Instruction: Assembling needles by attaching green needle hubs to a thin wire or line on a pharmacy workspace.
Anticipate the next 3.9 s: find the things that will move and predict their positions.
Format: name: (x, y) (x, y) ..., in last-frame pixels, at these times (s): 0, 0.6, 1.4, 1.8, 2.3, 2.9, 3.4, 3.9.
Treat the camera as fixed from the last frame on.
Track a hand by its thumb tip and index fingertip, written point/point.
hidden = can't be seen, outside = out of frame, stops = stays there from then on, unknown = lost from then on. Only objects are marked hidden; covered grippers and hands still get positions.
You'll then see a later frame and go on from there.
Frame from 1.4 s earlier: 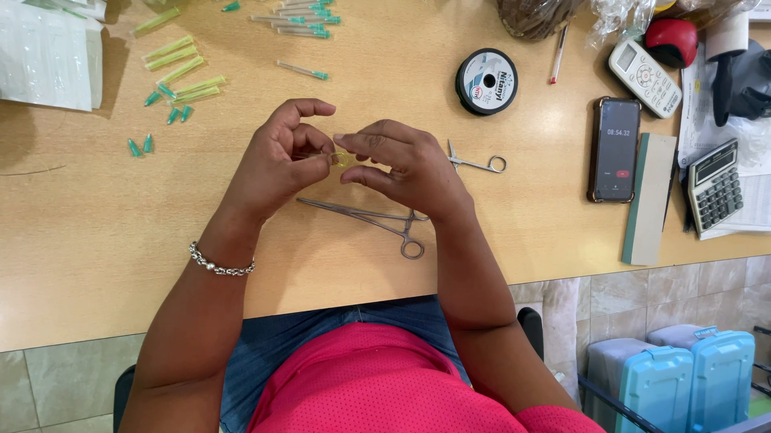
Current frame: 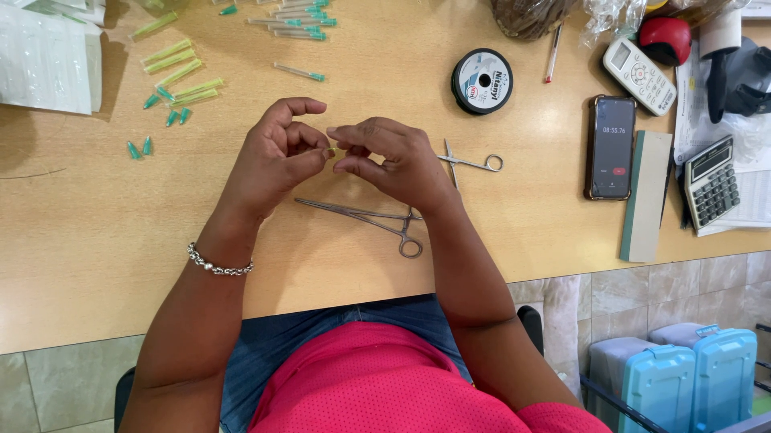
yellow plastic needle cap: (336, 150) (334, 154) (336, 154) (334, 152) (331, 140) (326, 134) hidden hidden
capped needle with green hub: (300, 71) (300, 71) (300, 71) (300, 71) (300, 71) (300, 71) (300, 71) (296, 97)
left hand: (328, 158)/(324, 111) (325, 163)/(327, 116) (329, 163)/(327, 112) (325, 155)/(324, 108) (329, 147)/(311, 100) (318, 132)/(298, 90) (158, 55)/(141, 29) (291, 104)/(276, 77)
right hand: (333, 164)/(331, 139) (338, 159)/(334, 151) (343, 156)/(340, 154) (346, 151)/(342, 149) (341, 139)/(341, 134) (337, 133)/(335, 135) (340, 127)/(336, 129) (316, 91)/(312, 81)

